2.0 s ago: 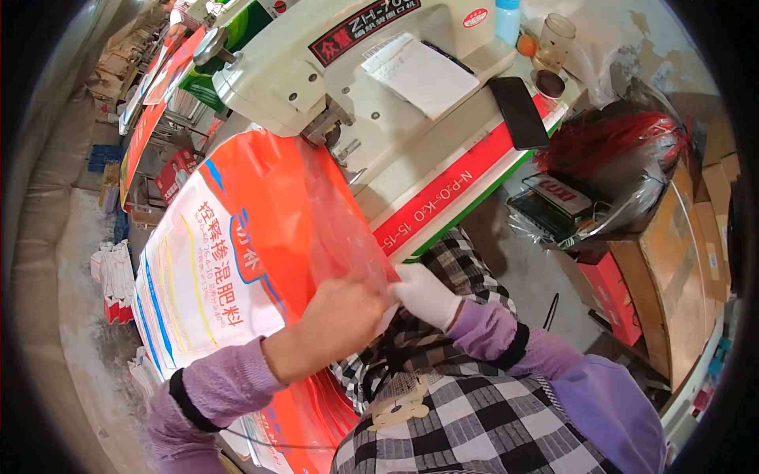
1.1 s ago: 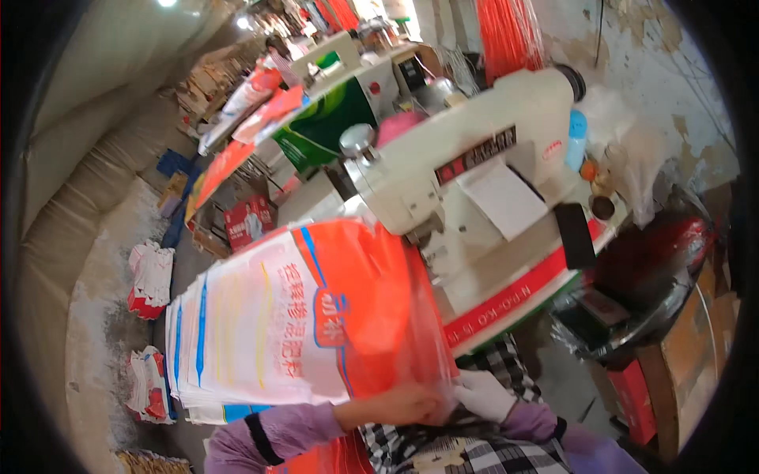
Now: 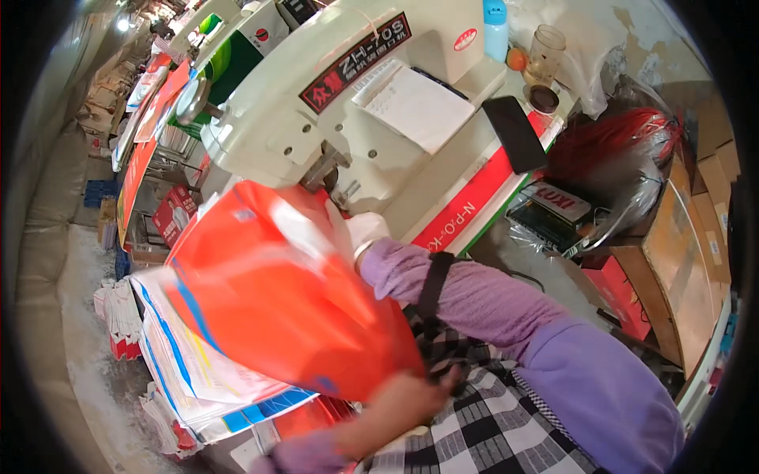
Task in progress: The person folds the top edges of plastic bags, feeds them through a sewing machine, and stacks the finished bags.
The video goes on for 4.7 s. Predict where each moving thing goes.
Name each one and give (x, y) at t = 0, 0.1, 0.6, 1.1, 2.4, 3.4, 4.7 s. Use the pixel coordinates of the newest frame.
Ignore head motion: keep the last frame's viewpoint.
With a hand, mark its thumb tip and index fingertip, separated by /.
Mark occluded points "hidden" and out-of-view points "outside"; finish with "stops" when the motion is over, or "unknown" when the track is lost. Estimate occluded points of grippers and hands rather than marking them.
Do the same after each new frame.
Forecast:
orange and white woven plastic bag: (273, 290) (281, 283) (204, 275) (239, 306) (215, 327) (220, 319) (205, 313)
left hand: (428, 403)/(438, 384) (422, 383)/(439, 358) (102, 287)/(99, 279) (337, 338)/(324, 298) (307, 263)/(308, 253) (350, 228)/(333, 226) (209, 407)/(203, 402)
right hand: (343, 241)/(335, 204) (342, 230)/(332, 197) (341, 328)/(354, 308) (392, 390)/(393, 377) (339, 276)/(342, 271) (410, 374)/(415, 359) (309, 375)/(322, 366)

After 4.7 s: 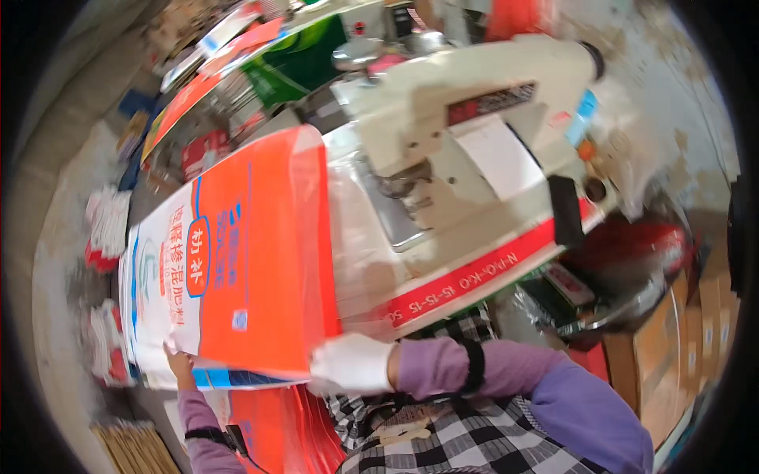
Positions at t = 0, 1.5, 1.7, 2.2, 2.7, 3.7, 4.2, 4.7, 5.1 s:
orange and white woven plastic bag: (219, 258) (238, 442) (240, 441) (218, 438) stops
orange and white woven plastic bag: hidden (222, 281) (222, 281) (221, 281) (225, 269) (219, 272) (222, 272) (236, 313) (238, 313)
left hand: (176, 350)/(171, 342) (357, 469)/(345, 461) (331, 471)/(326, 468) (368, 310)/(355, 307) (336, 292)/(335, 292) (307, 299)/(301, 288) (286, 309)/(291, 319) (271, 438)/(269, 437) (257, 429)/(252, 430)
right hand: (322, 358)/(337, 354) (317, 370)/(303, 365) (314, 378)/(298, 372) (356, 406)/(348, 402) (330, 275)/(334, 284) (307, 327)/(308, 303) (306, 341)/(292, 331) (322, 239)/(325, 230) (343, 266)/(330, 255)

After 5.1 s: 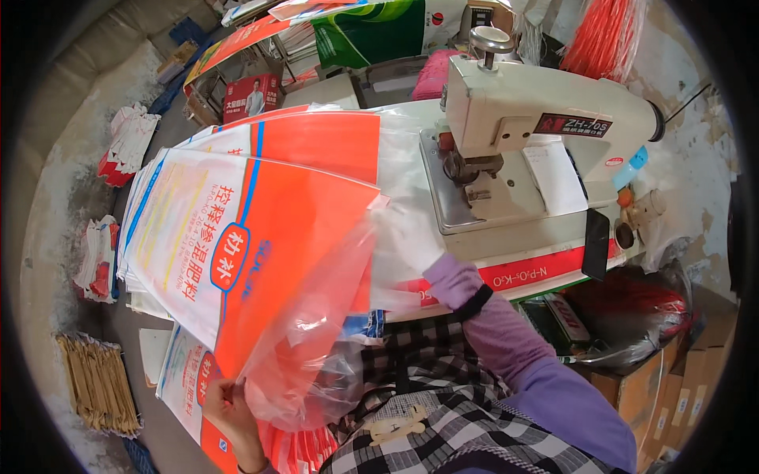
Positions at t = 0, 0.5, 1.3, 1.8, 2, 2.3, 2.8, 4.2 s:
orange and white woven plastic bag: (249, 255) (195, 311) (353, 239) (312, 139) (316, 189) (332, 207) (342, 201) (340, 180)
left hand: (240, 385)/(235, 385) (109, 314)/(109, 308) (415, 176)/(434, 174) (305, 198)/(309, 184) (346, 298)/(344, 309) (418, 328)/(422, 322) (445, 307)/(453, 301) (501, 334)/(510, 320)
right hand: (379, 232)/(369, 217) (277, 367)/(264, 356) (479, 343)/(483, 323) (444, 229)/(438, 217) (414, 249)/(409, 236) (442, 274)/(425, 258) (418, 296)/(417, 266) (438, 227)/(449, 191)

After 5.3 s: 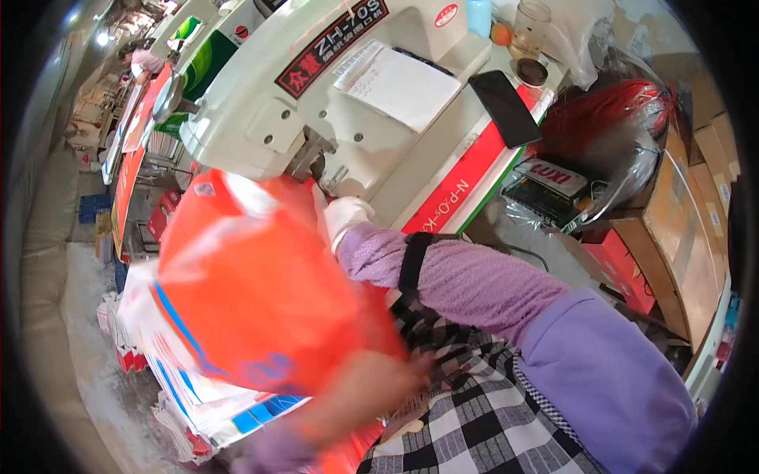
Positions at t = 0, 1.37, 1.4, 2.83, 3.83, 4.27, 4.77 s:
orange and white woven plastic bag: (243, 290) (220, 343) (219, 338) (201, 301) (229, 423) (233, 421) outside
left hand: (384, 376)/(390, 366) (340, 256)/(329, 226) (307, 246)/(297, 225) (222, 394)/(214, 373) (268, 327)/(246, 313) outside/(349, 473) outside
right hand: (336, 222)/(324, 184) (398, 342)/(413, 339) (399, 338)/(417, 336) (302, 362)/(308, 355) (280, 367)/(259, 361) (324, 322)/(301, 310) (305, 407)/(294, 412)

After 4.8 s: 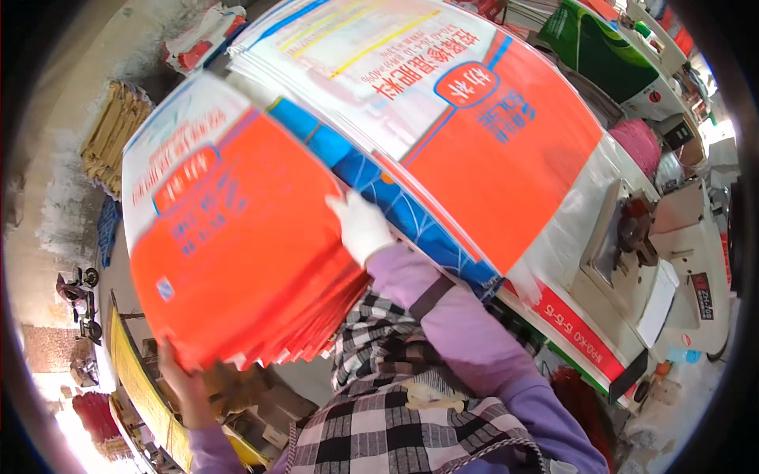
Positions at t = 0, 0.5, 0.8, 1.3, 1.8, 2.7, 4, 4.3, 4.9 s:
orange and white woven plastic bag: (213, 213) (279, 220) (475, 369) stops
orange and white woven plastic bag: (463, 101) (463, 101) (466, 98) (488, 104) (485, 108) (442, 130) (490, 145) (528, 205) (568, 141)
left hand: (168, 340)/(177, 331) (250, 327)/(231, 308) (528, 259)/(528, 247) (526, 213)/(525, 214) (515, 220)/(520, 209) (353, 286)/(360, 282) (555, 81)/(573, 88) (592, 194)/(601, 207) (548, 244)/(563, 237)
right hand: (353, 216)/(338, 200) (389, 267)/(388, 253) (391, 304)/(388, 292) (544, 237)/(531, 247) (522, 234)/(525, 233) (538, 199)/(540, 203) (526, 308)/(540, 288) (530, 363)/(543, 348) (577, 281)/(577, 268)

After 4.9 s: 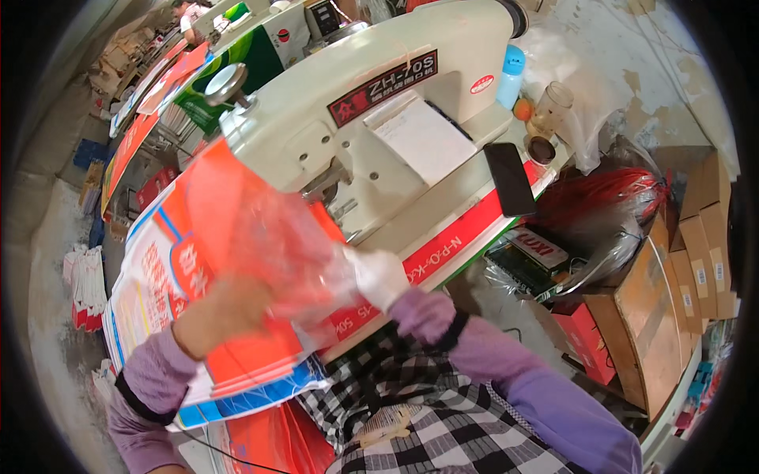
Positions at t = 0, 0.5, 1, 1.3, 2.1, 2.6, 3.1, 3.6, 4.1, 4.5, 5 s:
orange and white woven plastic bag: (213, 249) (216, 306) (237, 302) (242, 273) (218, 294) (216, 296) (220, 301) (225, 308) (231, 294) (223, 286) (183, 288)
left hand: (269, 328)/(271, 303) (338, 362)/(347, 354) (353, 405)/(355, 392) (302, 343)/(304, 326) (318, 341)/(323, 337) (350, 349)/(328, 338) (358, 358)/(351, 354) (382, 406)/(385, 394) (326, 413)/(348, 389) (113, 259)/(120, 230) (77, 345)/(71, 327)
right hand: (348, 262)/(341, 252) (344, 304)/(330, 296) (367, 361)/(360, 332) (375, 365)/(364, 320) (373, 344)/(359, 313) (369, 354)/(363, 333) (381, 353)/(373, 342) (345, 289)/(353, 272) (331, 267)/(322, 233) (316, 255)/(319, 221) (314, 394)/(313, 374)

